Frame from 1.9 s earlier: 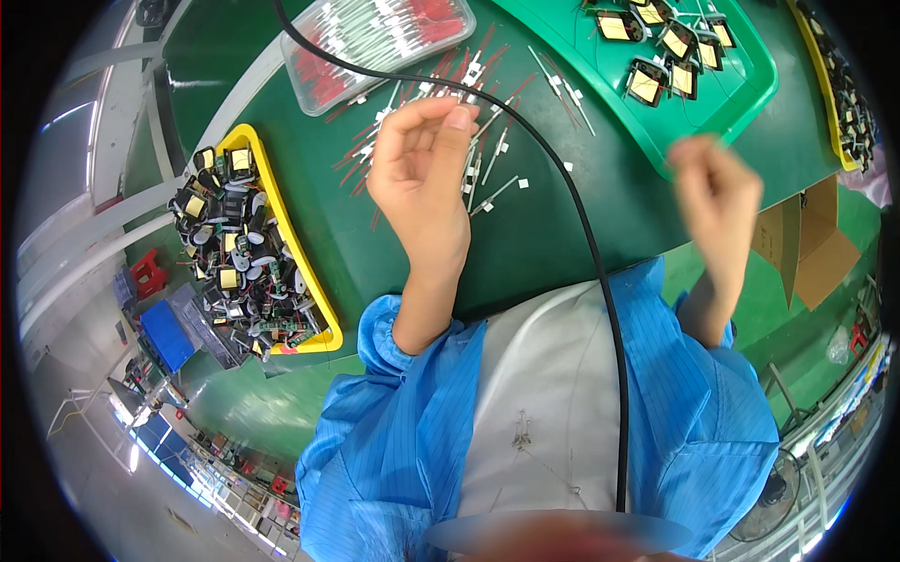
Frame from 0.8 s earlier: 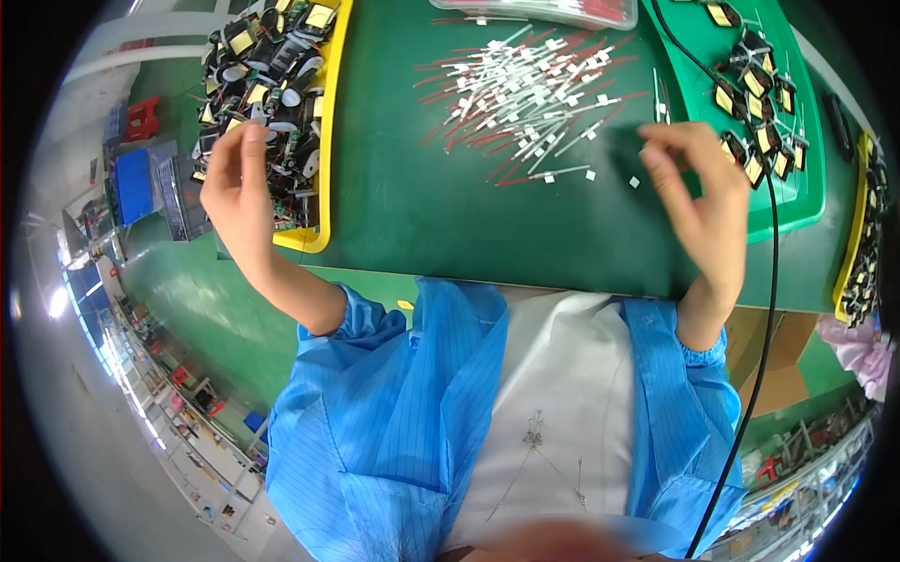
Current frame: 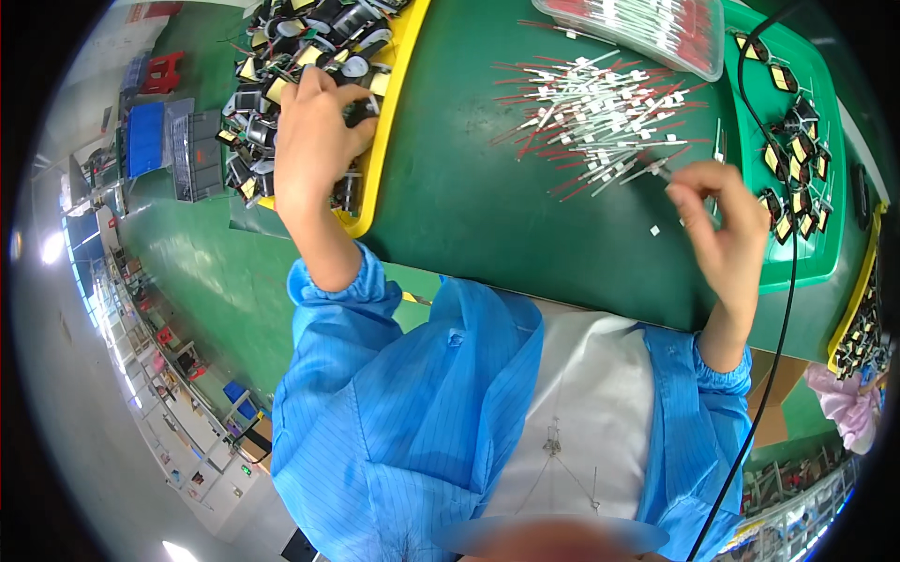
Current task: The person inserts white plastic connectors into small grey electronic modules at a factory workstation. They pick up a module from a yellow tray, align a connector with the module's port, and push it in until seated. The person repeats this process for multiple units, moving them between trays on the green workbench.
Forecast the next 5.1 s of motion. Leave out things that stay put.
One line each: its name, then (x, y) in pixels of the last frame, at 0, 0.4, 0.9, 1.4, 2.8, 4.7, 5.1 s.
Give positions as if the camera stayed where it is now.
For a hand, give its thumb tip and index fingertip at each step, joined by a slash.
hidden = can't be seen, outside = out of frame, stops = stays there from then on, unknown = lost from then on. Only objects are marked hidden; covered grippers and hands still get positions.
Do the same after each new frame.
black module with grey cap: (337, 96) (317, 44) (649, 124) (652, 178) (609, 232) (655, 209) (656, 209)
white connector with red wires: (658, 170) (730, 153) (751, 155) (753, 195) (721, 243) (715, 266) (698, 243)
left hand: (361, 124)/(361, 91) (374, 27)/(363, 8) (649, 119)/(661, 87) (661, 218)/(674, 161) (641, 267)/(638, 267) (667, 262)/(685, 189) (666, 261)/(685, 183)
right hand: (674, 191)/(683, 176) (732, 164)/(734, 134) (774, 169)/(766, 138) (767, 210)/(765, 178) (737, 249)/(730, 222) (711, 287)/(740, 273) (689, 250)/(721, 234)

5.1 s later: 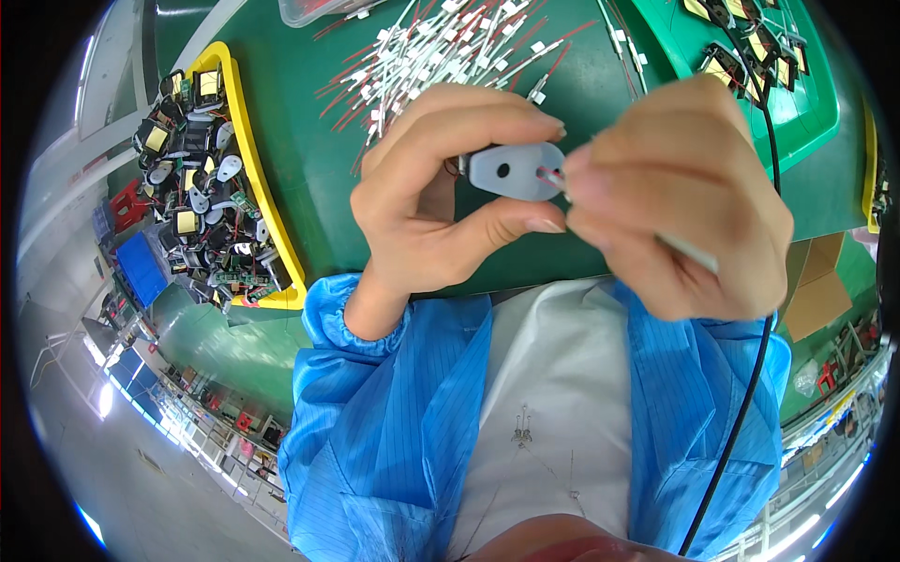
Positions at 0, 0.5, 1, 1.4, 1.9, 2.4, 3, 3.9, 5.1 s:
black module with grey cap: (512, 171) (525, 165) (521, 156) (511, 153) (512, 162) (527, 191) (514, 194) (521, 165) (513, 155)
white connector with red wires: (591, 194) (579, 171) (573, 149) (569, 159) (570, 151) (572, 187) (559, 197) (569, 155) (563, 124)
left hand: (568, 228)/(534, 114) (565, 237)/(514, 125) (574, 234)/(514, 124) (571, 213)/(502, 119) (547, 230)/(523, 127) (547, 256)/(549, 171) (540, 276)/(525, 161) (564, 220)/(519, 133) (530, 164)/(553, 148)
right hand: (582, 209)/(598, 178) (588, 198)/(583, 141) (577, 170)/(571, 125) (572, 175)/(570, 135) (566, 167)/(569, 131) (569, 217)/(569, 168) (556, 223)/(563, 178) (566, 170)/(568, 128) (573, 169)/(576, 141)

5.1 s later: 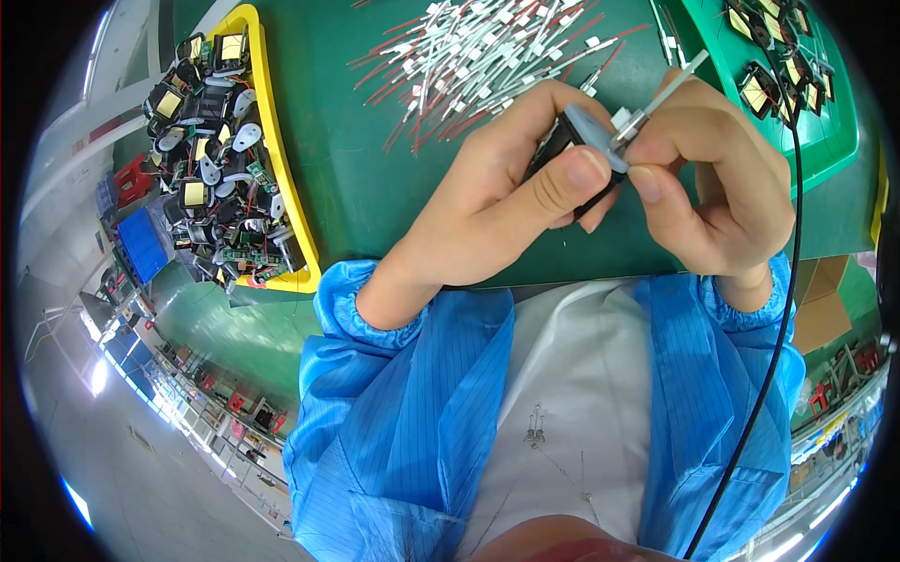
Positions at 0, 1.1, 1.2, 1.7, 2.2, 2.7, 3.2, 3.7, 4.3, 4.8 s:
black module with grey cap: (579, 145) (562, 134) (566, 134) (561, 132) (576, 143) (586, 145) (589, 151) (591, 149) (592, 169) (588, 150)
white connector with red wires: (633, 121) (622, 114) (621, 110) (622, 110) (632, 121) (625, 103) (637, 122) (643, 138) (632, 157) (637, 136)
left hand: (605, 156)/(614, 143) (590, 158)/(595, 117) (588, 150)/(600, 123) (600, 154)/(593, 118) (594, 153)/(607, 125) (559, 123)/(613, 136) (589, 170)/(613, 123) (625, 188)/(591, 110) (630, 222)/(596, 131) (612, 199)/(584, 113)
right hand: (638, 167)/(644, 139) (626, 157)/(638, 142) (629, 157)/(644, 137) (627, 144)/(636, 130) (632, 167)/(642, 142) (641, 155)/(651, 130) (648, 167)/(653, 140) (662, 161)/(654, 105) (642, 157)/(645, 133) (679, 174)/(654, 84)

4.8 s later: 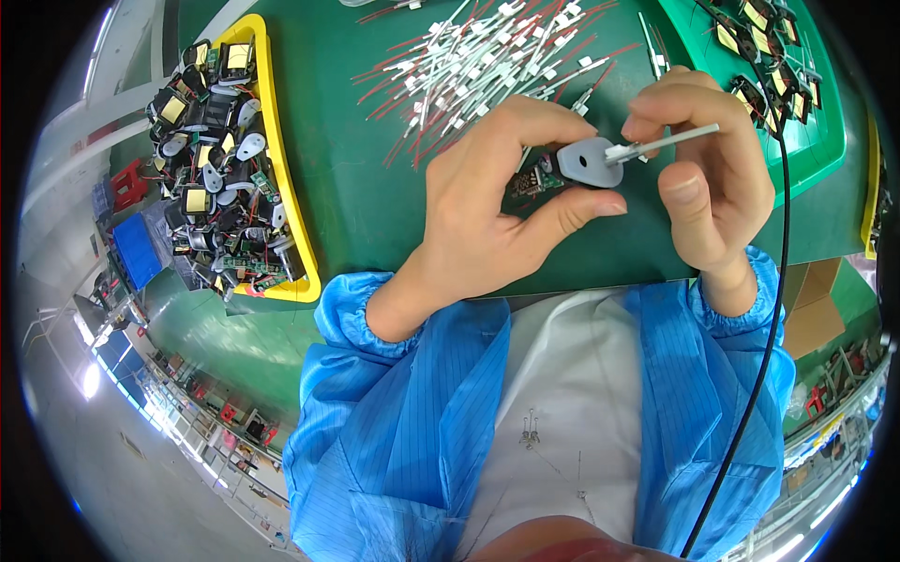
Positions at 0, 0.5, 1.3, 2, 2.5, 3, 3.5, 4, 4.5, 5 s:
black module with grey cap: (579, 164) (583, 173) (581, 129) (765, 45) stops
white connector with red wires: (624, 152) (633, 165) (621, 108) hidden hidden hidden hidden hidden hidden hidden
black module with grey cap: hidden hidden hidden (252, 148) (251, 132) (233, 117) (525, 133) (408, 104) (368, 84) (224, 148)
white connector with red wires: (582, 103) (582, 103) (582, 103) (582, 103) (579, 117) (607, 100) (660, 111) (529, 245) (556, 210) (565, 166)
black module with yellow label: hidden hidden hidden hidden hidden hidden (528, 214) (534, 198) (543, 181) (554, 134)
left hand: (602, 210)/(577, 131) (607, 200)/(580, 130) (584, 167)/(553, 53) (259, 156)/(252, 112) (259, 140)/(240, 118) (284, 94)/(222, 94) (566, 169)/(541, 95) (302, 139)/(411, 36) (295, 112)/(362, 41) (202, 152)/(229, 103)
right hand: (663, 185)/(641, 103) (657, 184)/(651, 125) (598, 199)/(608, 76) unknown

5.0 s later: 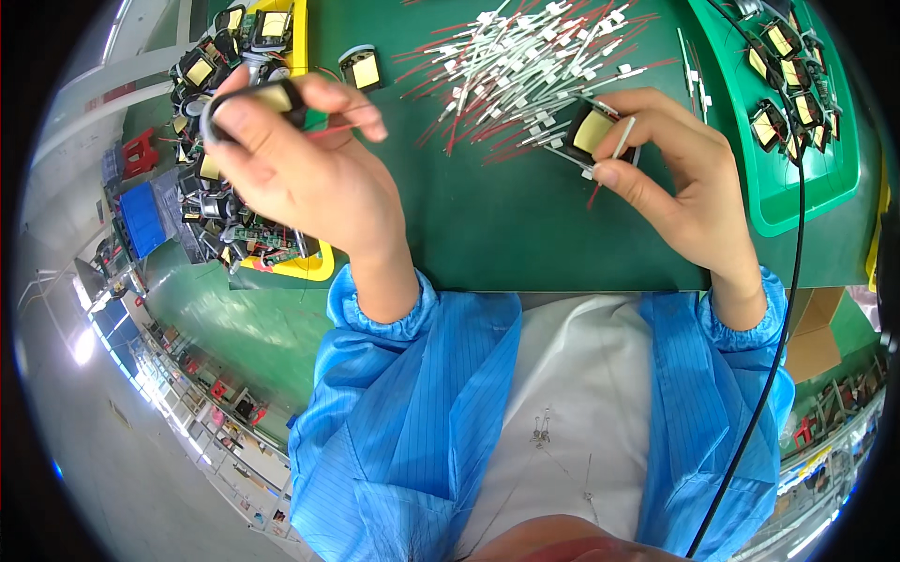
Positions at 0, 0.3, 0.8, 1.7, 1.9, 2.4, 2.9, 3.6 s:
black module with grey cap: (257, 107) (285, 71) (555, 111) (539, 162) (560, 196) (564, 204) (584, 167) (594, 178)
white connector with red wires: (610, 163) (568, 196) (690, 113) (684, 158) (651, 183) (646, 201) (733, 164) (735, 191)
black module with yellow label: (593, 133) (527, 141) (493, 145) (424, 155) stops
left hand: (234, 107)/(266, 63) (246, 79)/(284, 37) (563, 142)/(546, 60) (583, 174)/(592, 158) (605, 217)/(608, 206) (603, 227)/(608, 221) (607, 221)/(610, 148) (617, 239)/(612, 140)
right hand: (602, 168)/(613, 156) (564, 210)/(571, 195) (709, 125)/(688, 93) (710, 172)/(688, 131) (676, 191)/(661, 158) (671, 206)/(656, 179) (760, 181)/(734, 127) (748, 225)/(747, 165)

